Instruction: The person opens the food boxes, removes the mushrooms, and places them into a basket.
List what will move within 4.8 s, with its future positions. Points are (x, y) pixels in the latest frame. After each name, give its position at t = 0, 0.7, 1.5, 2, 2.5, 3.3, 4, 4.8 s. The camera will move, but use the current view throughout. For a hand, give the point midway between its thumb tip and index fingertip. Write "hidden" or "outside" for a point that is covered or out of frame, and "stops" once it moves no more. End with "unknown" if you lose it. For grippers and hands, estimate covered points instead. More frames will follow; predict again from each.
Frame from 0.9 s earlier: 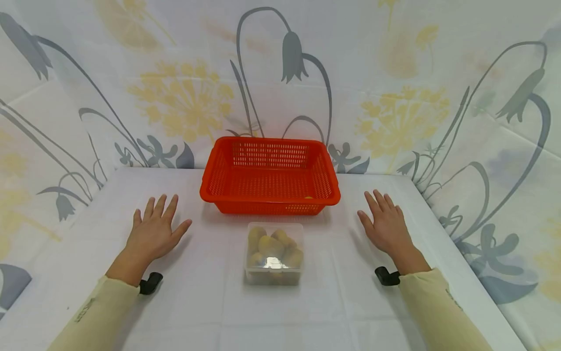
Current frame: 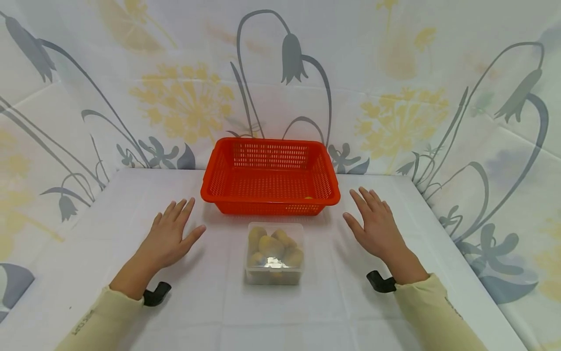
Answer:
left hand: (203, 214) (219, 226) (238, 237) (245, 245) (253, 249) (263, 246) stops
right hand: (349, 203) (328, 211) (303, 222) (288, 235) (276, 249) stops

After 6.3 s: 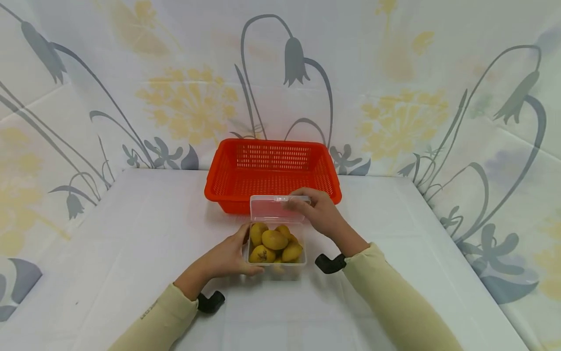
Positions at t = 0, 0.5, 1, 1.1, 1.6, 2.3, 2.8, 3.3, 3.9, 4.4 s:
right hand: (289, 202) (295, 189) (300, 185) (302, 185) (302, 187) (302, 188) (298, 197) (272, 223) (264, 243) (264, 243)

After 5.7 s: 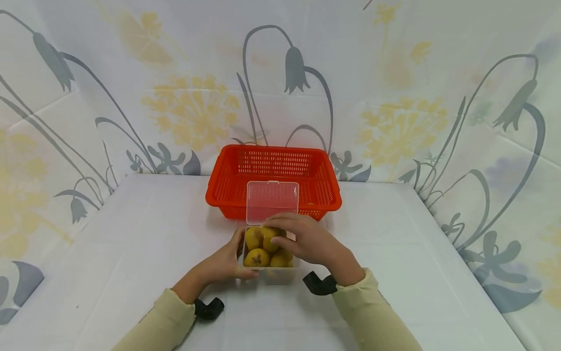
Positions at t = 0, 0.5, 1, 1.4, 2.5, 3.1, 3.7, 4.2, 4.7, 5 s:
yellow mushroom: (273, 237) (282, 219) (304, 202) (317, 191) (317, 190) (314, 193) (315, 198) (294, 195) stops
right hand: (272, 234) (285, 216) (309, 197) (321, 188) (323, 185) (319, 188) (319, 189) (317, 189) (307, 195) (298, 203)

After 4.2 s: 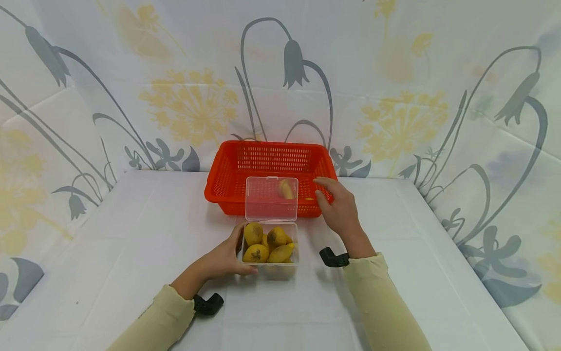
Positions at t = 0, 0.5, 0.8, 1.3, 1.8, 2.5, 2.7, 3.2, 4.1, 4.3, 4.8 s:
yellow mushroom with brownish cap: (277, 236) (277, 236) (277, 236) (277, 236) (277, 236) (277, 236) (277, 235) (281, 231) (286, 227) (288, 225) (296, 215)
right hand: (317, 185) (306, 191) (297, 199) (282, 216) (273, 231) (272, 237) (273, 237) (278, 235) (284, 230) (287, 228) (295, 219)

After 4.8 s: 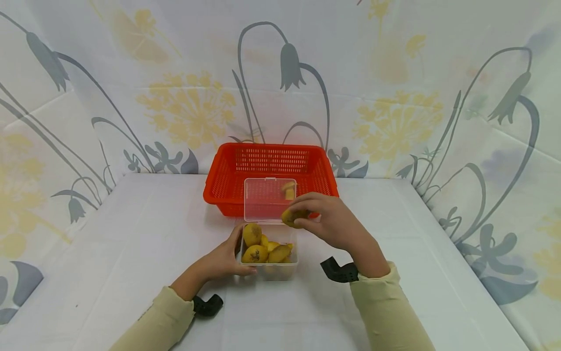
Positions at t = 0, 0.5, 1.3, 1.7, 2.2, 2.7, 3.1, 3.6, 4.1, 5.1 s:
yellow mushroom with brownish cap: (294, 215) (303, 203) (307, 194) (308, 191) (311, 190) (311, 191) (311, 192) (264, 198) stops
right hand: (293, 219) (302, 207) (308, 196) (310, 190) (312, 187) (314, 187) (314, 187) (313, 189) (305, 195) (286, 225)

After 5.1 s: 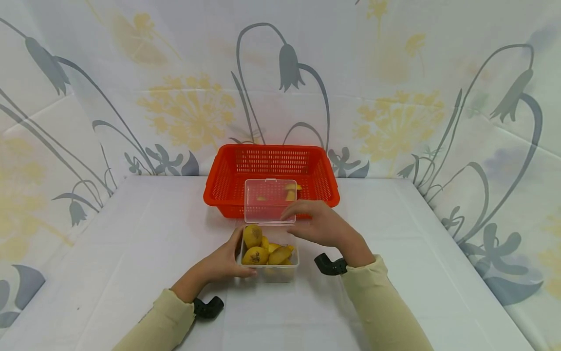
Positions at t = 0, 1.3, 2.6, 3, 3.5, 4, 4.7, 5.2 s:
yellow mushroom: (280, 255) (280, 255) (280, 253) (282, 247) (286, 238) (291, 225) (308, 206) (314, 195)
right hand: (286, 226) (275, 257) (274, 258) (277, 248) (283, 235) (292, 221) (311, 202) (318, 193)

